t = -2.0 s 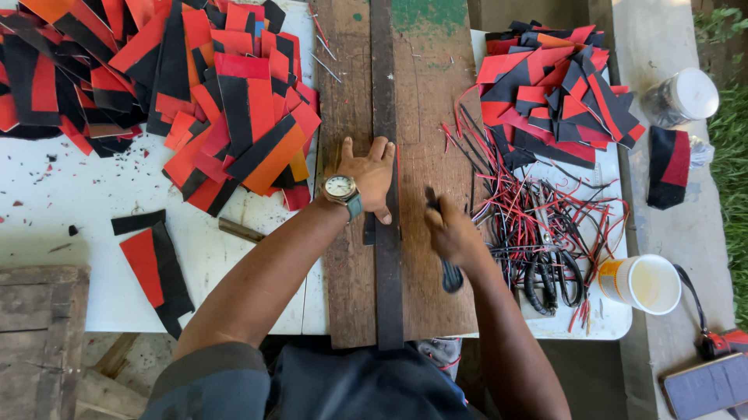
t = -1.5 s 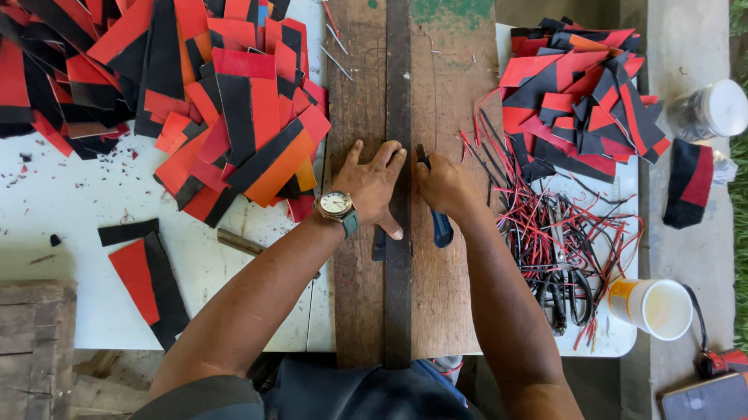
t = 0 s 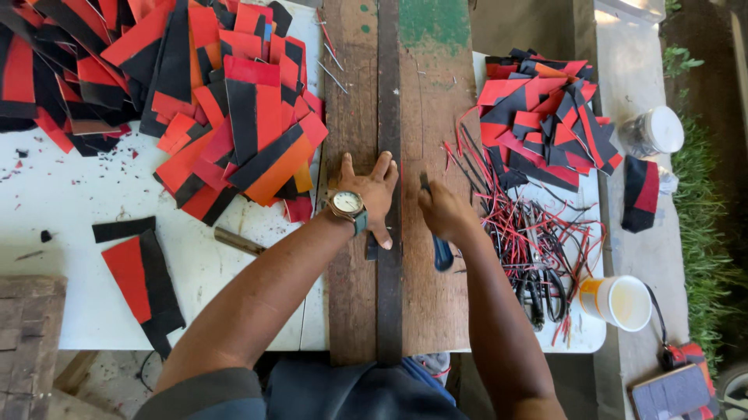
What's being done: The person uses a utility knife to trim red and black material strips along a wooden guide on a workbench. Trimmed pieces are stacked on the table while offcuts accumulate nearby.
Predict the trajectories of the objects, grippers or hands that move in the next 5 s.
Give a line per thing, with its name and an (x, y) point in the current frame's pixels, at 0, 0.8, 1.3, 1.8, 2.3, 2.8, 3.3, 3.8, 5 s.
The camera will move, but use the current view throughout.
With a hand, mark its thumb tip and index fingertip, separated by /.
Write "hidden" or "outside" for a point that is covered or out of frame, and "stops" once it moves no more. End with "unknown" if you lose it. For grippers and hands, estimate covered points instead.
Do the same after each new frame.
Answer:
blue utility knife: (438, 231) (420, 224) (436, 332) (427, 206) (419, 221) (421, 267) (421, 328) (456, 285) (488, 264)
long dark metal ruler: (388, 163) (389, 164) (390, 165) (389, 164) (389, 166) (389, 163) (388, 162) (388, 170) (411, 160)
red and black strip: (374, 228) (376, 240) (378, 232) (375, 236) (376, 240) (376, 236) (374, 232) (371, 230) (353, 182)
black-handled scissors: (539, 278) (539, 278) (539, 278) (539, 278) (539, 278) (539, 278) (539, 278) (539, 278) (525, 270)
left hand: (383, 249)/(390, 161) (389, 256)/(395, 168) (387, 248)/(391, 157) (386, 250)/(391, 161) (388, 254)/(393, 162) (388, 248)/(393, 154) (385, 244)/(390, 154) (381, 243)/(385, 153) (341, 201)/(349, 175)
right hand: (420, 190)/(429, 194) (403, 199)/(410, 194) (412, 289)/(425, 291) (409, 165)/(418, 172) (399, 189)/(405, 193) (401, 229)/(413, 231) (400, 281)/(413, 278) (436, 246)/(448, 244) (514, 295)/(539, 283)

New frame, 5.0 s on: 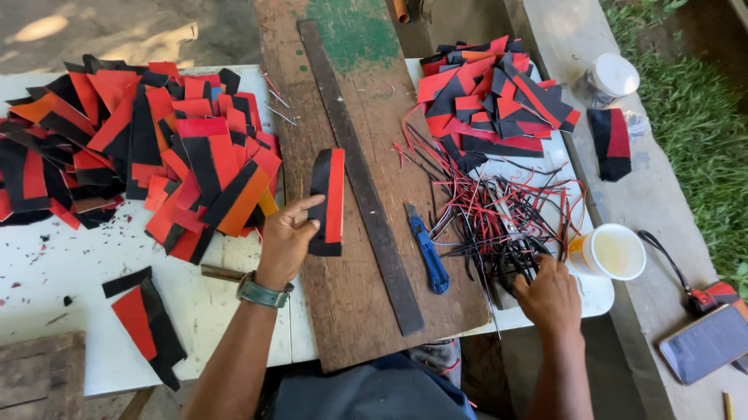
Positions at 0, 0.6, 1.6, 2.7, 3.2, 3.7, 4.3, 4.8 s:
red and black strip: (328, 202) (380, 156) (437, 122) (425, 129) (422, 132) (425, 137) (422, 144) (423, 169)
black-handled scissors: (518, 247) (510, 253) (440, 253) (431, 250) stops
left hand: (321, 221)/(324, 197) (381, 208)/(379, 161) (440, 178)/(445, 128) (427, 186)/(434, 140) (429, 187)/(430, 138) (432, 194)/(434, 148) (431, 198)/(431, 153) (429, 202)/(435, 160)
right hand: (519, 276)/(542, 258) (479, 280)/(487, 258) (411, 284)/(405, 250) (405, 273)/(410, 270) (410, 279)/(403, 259) (409, 273)/(414, 270) (405, 271)/(413, 281) (406, 277)/(408, 266)

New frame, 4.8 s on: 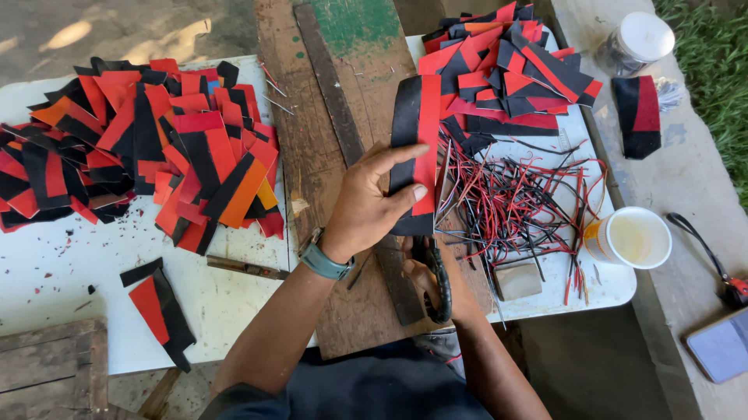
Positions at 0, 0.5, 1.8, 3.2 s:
blue utility knife: (419, 225) (419, 225) (419, 225) (405, 245)
red and black strip: (415, 155) (413, 156) (344, 250) (356, 215)
black-handled scissors: (434, 243) (433, 244) (541, 151) (524, 172)
left hand: (422, 189)/(426, 145) (423, 190)/(424, 148) (362, 254)/(360, 254) (366, 275)/(356, 216)
right hand: (407, 266)/(409, 254) (407, 264)/(416, 266) (545, 170)/(560, 163) (410, 270)/(436, 248)

